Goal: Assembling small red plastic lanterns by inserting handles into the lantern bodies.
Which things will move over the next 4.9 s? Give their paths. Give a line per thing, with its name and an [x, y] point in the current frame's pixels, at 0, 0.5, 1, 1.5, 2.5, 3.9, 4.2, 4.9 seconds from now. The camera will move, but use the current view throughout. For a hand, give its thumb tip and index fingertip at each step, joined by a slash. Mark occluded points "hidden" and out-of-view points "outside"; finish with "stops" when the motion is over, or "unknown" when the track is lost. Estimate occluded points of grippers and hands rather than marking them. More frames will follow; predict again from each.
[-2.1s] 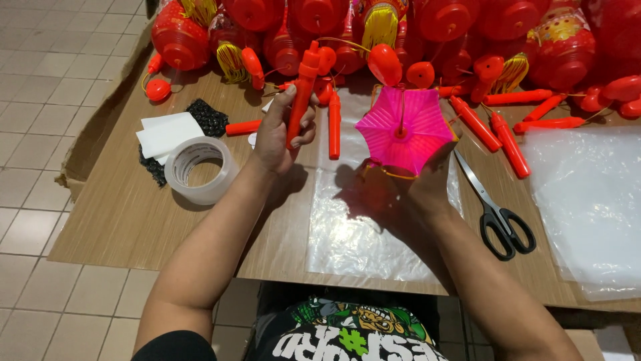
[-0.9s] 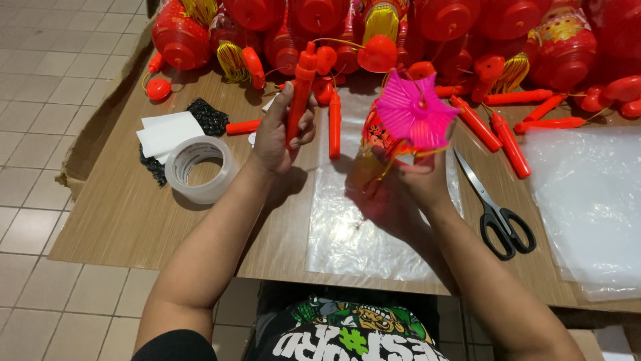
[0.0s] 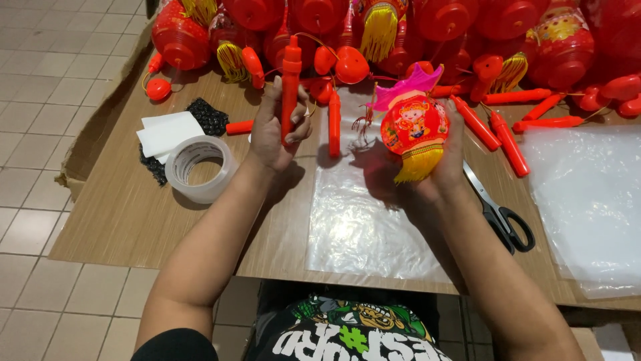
small red lantern with pink roof and yellow tassel: [415, 124] [419, 126] [424, 126] [423, 126] [394, 130] [399, 124] [401, 121] [396, 123]
red tubular lantern handle: [289, 100] [282, 97] [283, 99] [286, 100] [287, 104] [310, 114] stops
red handle cap on a cord: [292, 51] [281, 45] [282, 46] [287, 47] [289, 51] [321, 72] stops
left hand: [276, 78]/[305, 94] [265, 76]/[296, 93] [267, 76]/[296, 93] [270, 78]/[299, 96] [272, 78]/[301, 97] [301, 91]/[325, 113] stops
right hand: [454, 95]/[417, 104] [459, 100]/[415, 113] [459, 101]/[412, 111] [458, 103]/[409, 111] [415, 129]/[400, 111] [443, 102]/[380, 112] [444, 104]/[380, 120] [438, 103]/[378, 123]

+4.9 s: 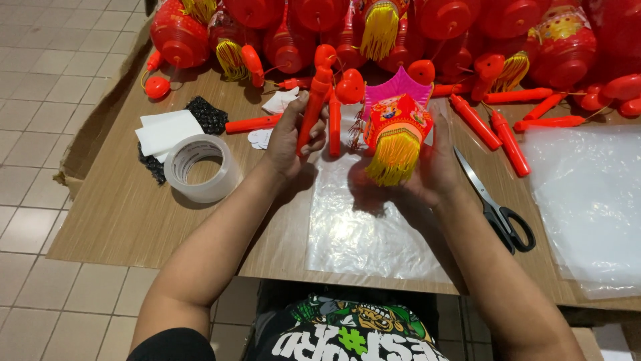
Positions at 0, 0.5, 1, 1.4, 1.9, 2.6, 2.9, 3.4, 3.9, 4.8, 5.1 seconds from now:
small red lantern with pink roof and yellow tassel: [398, 122] [373, 145] [373, 146] [382, 143] [390, 139] [422, 128] stops
red tubular lantern handle: [311, 115] [302, 108] [300, 110] [313, 118] [340, 134] [373, 159] [372, 163] [374, 162] [373, 163] [360, 186] [367, 168]
red handle cap on a cord: [324, 73] [309, 65] [306, 65] [325, 79] [364, 100] [408, 140] [406, 145] [402, 150] stops
left hand: [304, 88]/[328, 112] [292, 86]/[318, 107] [290, 83]/[316, 108] [307, 92]/[328, 118] [350, 123]/[355, 129] [384, 170]/[382, 153] [383, 172]/[379, 158] [385, 167]/[381, 165] [390, 160]/[389, 166] [386, 164]/[393, 171] [385, 176]/[382, 157]
right hand: [440, 103]/[379, 122] [373, 150]/[367, 127] [373, 143]/[372, 122] [380, 133]/[386, 123] [388, 125]/[403, 119] [388, 137]/[386, 156] [378, 136]/[385, 168] [384, 144]/[384, 170] [381, 144]/[381, 172] [378, 147]/[385, 177] [379, 139]/[381, 172]

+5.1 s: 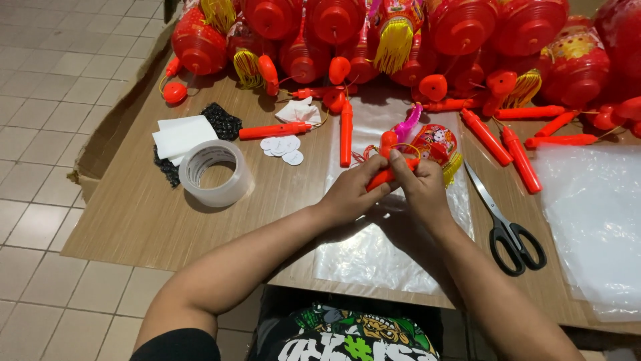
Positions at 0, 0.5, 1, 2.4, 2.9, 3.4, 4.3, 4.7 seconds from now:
red tubular lantern handle: [377, 180] [366, 195] [378, 179] [378, 182] [369, 199] [375, 187] [376, 181] [369, 195]
left hand: [394, 189]/[392, 170] [386, 174]/[398, 184] [398, 181]/[393, 172] [401, 192]/[396, 175] [394, 180]/[395, 185] [400, 181]/[395, 175] [399, 186]/[398, 169] [393, 177]/[395, 179]

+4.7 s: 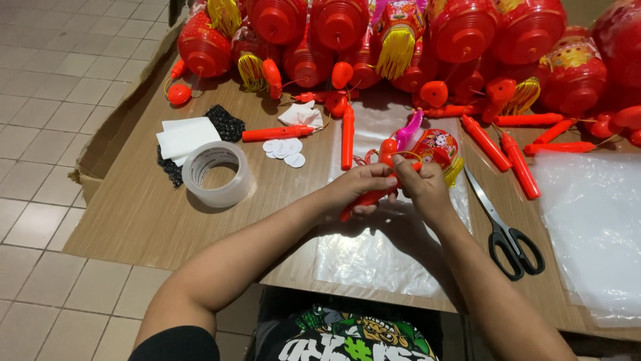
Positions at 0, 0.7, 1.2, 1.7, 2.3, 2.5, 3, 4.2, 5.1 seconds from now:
red tubular lantern handle: [370, 198] [376, 184] [364, 200] [377, 184] [366, 187] [353, 152] [366, 178] [373, 180] [386, 159]
red handle cap on a cord: [414, 166] [410, 166] [413, 169] [418, 165] [413, 164] [394, 179] [351, 203] stops
AA battery: hidden hidden hidden hidden [388, 155] [365, 139] [373, 144] [361, 145] hidden
left hand: [394, 180]/[396, 181] [396, 188]/[391, 170] [389, 177]/[397, 189] [395, 191]/[391, 172] [385, 161]/[387, 159] [364, 145]/[365, 139] [377, 152]/[378, 134] [361, 125]/[363, 120] [339, 135]/[334, 132]
right hand: [392, 157]/[400, 192] [394, 156]/[394, 186] [380, 157]/[389, 195] [391, 156]/[390, 186] [391, 159]/[408, 189] [374, 179]/[390, 199] [378, 187]/[387, 182] [364, 188]/[367, 182] [374, 175]/[385, 173]

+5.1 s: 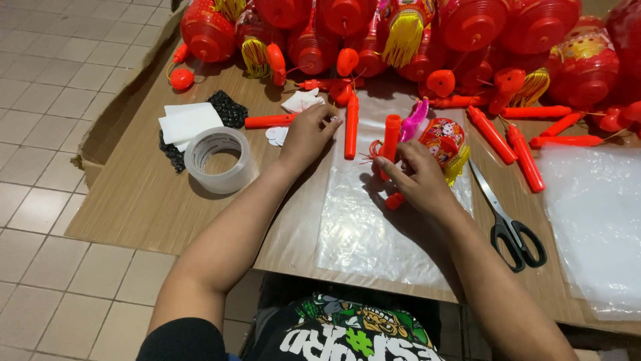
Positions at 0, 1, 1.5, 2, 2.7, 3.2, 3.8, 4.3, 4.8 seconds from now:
red tubular lantern handle: [390, 146] [395, 134] [394, 135] [400, 143] [444, 105] [421, 129] [400, 139] [380, 148] [353, 127]
red handle cap on a cord: [395, 202] [395, 202] [395, 202] [395, 202] [395, 202] [395, 202] [395, 202] [395, 202] [343, 190]
AA battery: hidden hidden hidden hidden [324, 109] [319, 128] stops
left hand: [342, 122]/[337, 119] [339, 132]/[336, 108] [342, 113]/[358, 113] [360, 128]/[377, 152] [341, 115]/[331, 110] [325, 138]/[317, 129] [329, 140]/[318, 114] [380, 153]/[377, 129] [374, 137]/[369, 122]
right hand: [377, 162]/[388, 161] [388, 154]/[388, 148] [402, 151]/[406, 130] [408, 148]/[406, 133] [433, 127]/[430, 116] [409, 142]/[408, 137] [393, 156]/[388, 152] [370, 164]/[368, 158] [340, 207]/[348, 178]

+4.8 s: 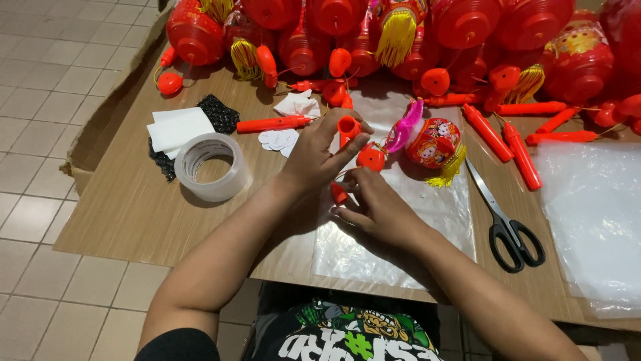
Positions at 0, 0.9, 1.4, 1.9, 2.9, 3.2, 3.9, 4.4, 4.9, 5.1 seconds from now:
red tubular lantern handle: [348, 131] [360, 145] [354, 145] [338, 139] [341, 160] [341, 163] [342, 164] [345, 166] [343, 168] [341, 170]
red handle cap on a cord: [340, 194] [386, 157] [381, 163] [375, 161] [374, 164] [372, 166] [373, 167] [378, 169] [376, 171] [374, 174]
left hand: [370, 142]/[365, 126] [370, 151]/[370, 126] [363, 158]/[372, 136] [358, 162]/[366, 149] [365, 170]/[367, 156] [363, 170]/[367, 157] [359, 172]/[368, 161] [365, 180]/[368, 162] [374, 177]/[374, 165] [362, 179]/[364, 172]
right hand: [336, 212]/[344, 182] [376, 165]/[376, 145] [380, 174]/[381, 150] [376, 177]/[379, 156] [373, 180]/[376, 162] [373, 180]/[377, 162] [373, 182]/[376, 160] [372, 183]/[374, 160] [375, 185]/[377, 164] [372, 189]/[373, 170]

